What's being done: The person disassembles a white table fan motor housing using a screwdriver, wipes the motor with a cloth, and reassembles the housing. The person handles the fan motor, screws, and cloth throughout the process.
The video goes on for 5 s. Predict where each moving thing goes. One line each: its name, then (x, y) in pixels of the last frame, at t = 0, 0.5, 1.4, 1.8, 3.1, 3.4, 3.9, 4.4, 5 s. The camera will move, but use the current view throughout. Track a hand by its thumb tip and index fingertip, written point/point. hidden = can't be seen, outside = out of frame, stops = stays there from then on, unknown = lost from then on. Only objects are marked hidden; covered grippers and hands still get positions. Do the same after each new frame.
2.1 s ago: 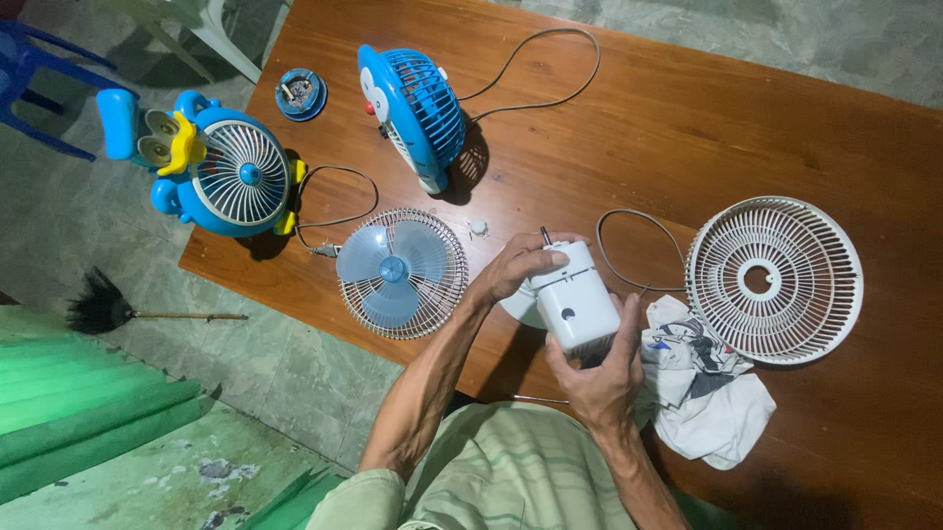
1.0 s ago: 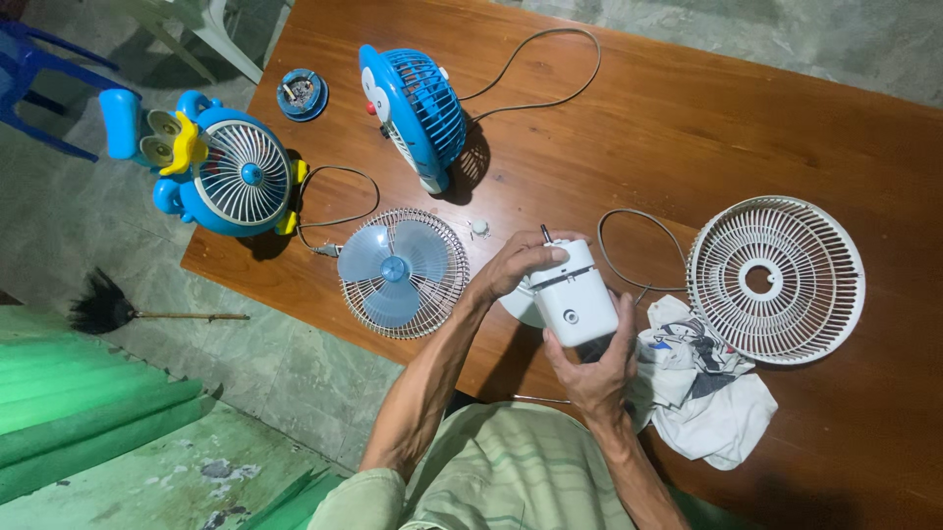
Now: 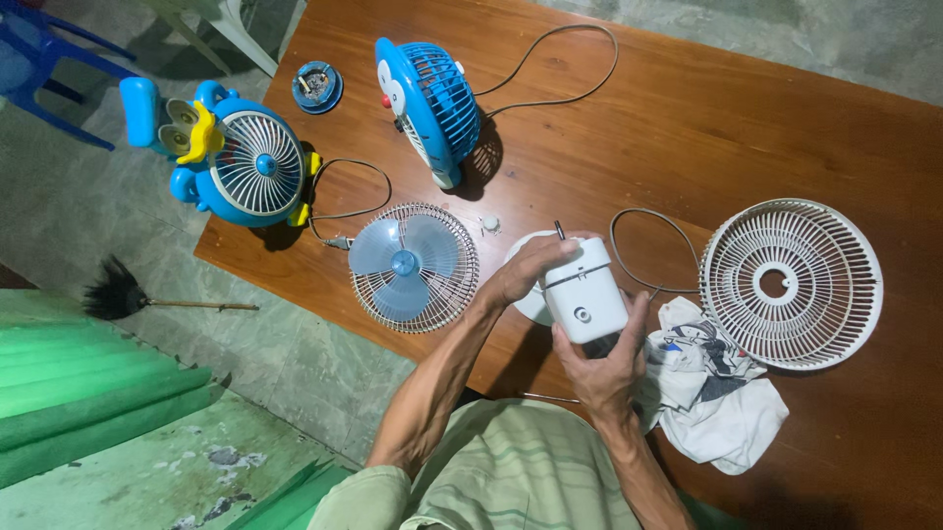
left hand: (570, 246)/(595, 242) (567, 243)/(596, 241) (569, 251)/(595, 248) (546, 255)/(573, 242) (582, 350)/(558, 248) (581, 348)/(554, 247) (578, 352)/(554, 249) (573, 351)/(550, 251) (576, 354)/(547, 252)
right hand: (558, 329)/(646, 290) (559, 329)/(649, 292) (559, 330)/(656, 297) (563, 330)/(663, 294) (603, 355)/(599, 231) (603, 345)/(593, 244) (601, 346)/(596, 243) (592, 335)/(597, 242) (590, 335)/(598, 240)

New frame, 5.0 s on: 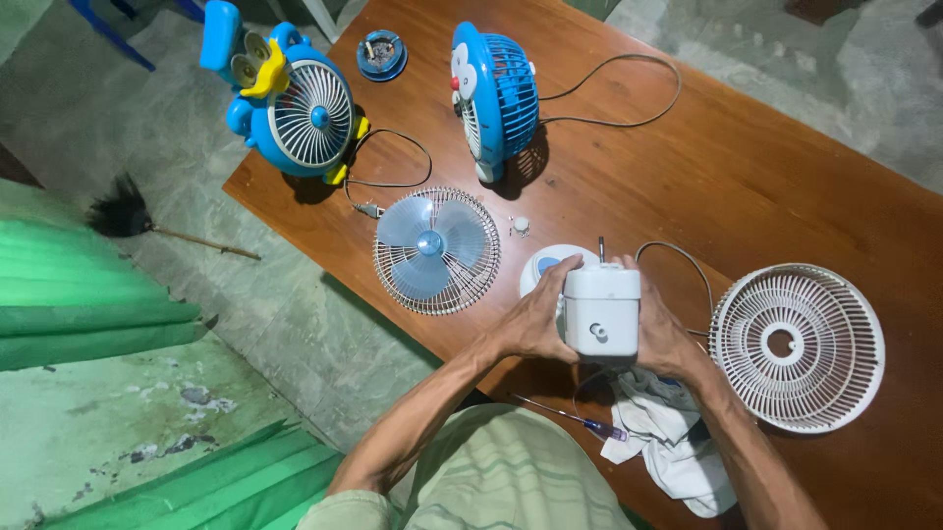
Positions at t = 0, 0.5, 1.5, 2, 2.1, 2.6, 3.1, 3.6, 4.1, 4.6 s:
white table fan body with motor housing: (598, 309) (621, 311) (605, 308) (609, 291) (617, 289) (612, 291) (610, 285) (599, 293) (619, 301) (599, 283)
left hand: (579, 359)/(575, 254) (616, 369)/(580, 268) (578, 295)/(597, 282) (597, 316)/(613, 302) (602, 322)/(614, 297) (610, 326)/(610, 314) (611, 320)/(608, 313) (597, 315)/(609, 314) (629, 342)/(626, 326) (639, 262)/(637, 258)
right hand: (596, 344)/(625, 255) (600, 378)/(675, 310) (590, 334)/(649, 314) (637, 291)/(667, 266) (661, 275)/(677, 257) (686, 242)/(660, 250) (683, 232)/(648, 249) (679, 251)/(640, 231) (713, 276)/(672, 240) (664, 264)/(629, 248)

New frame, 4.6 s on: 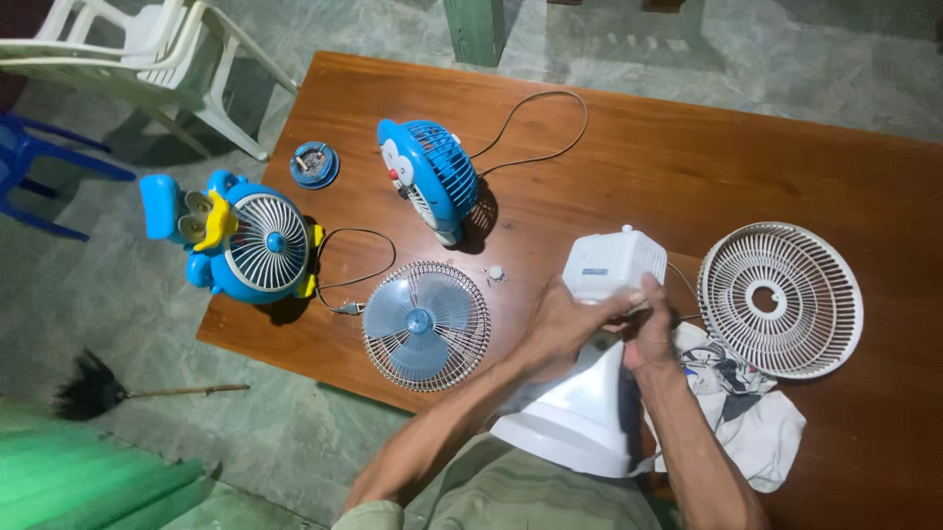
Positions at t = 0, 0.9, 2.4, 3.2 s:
left hand: (634, 293)/(627, 286) (518, 242)/(577, 226) (582, 355)/(575, 264) (581, 376)/(573, 281)
right hand: (649, 279)/(612, 273) (718, 275)/(638, 253) (590, 368)/(626, 261) (593, 376)/(615, 275)

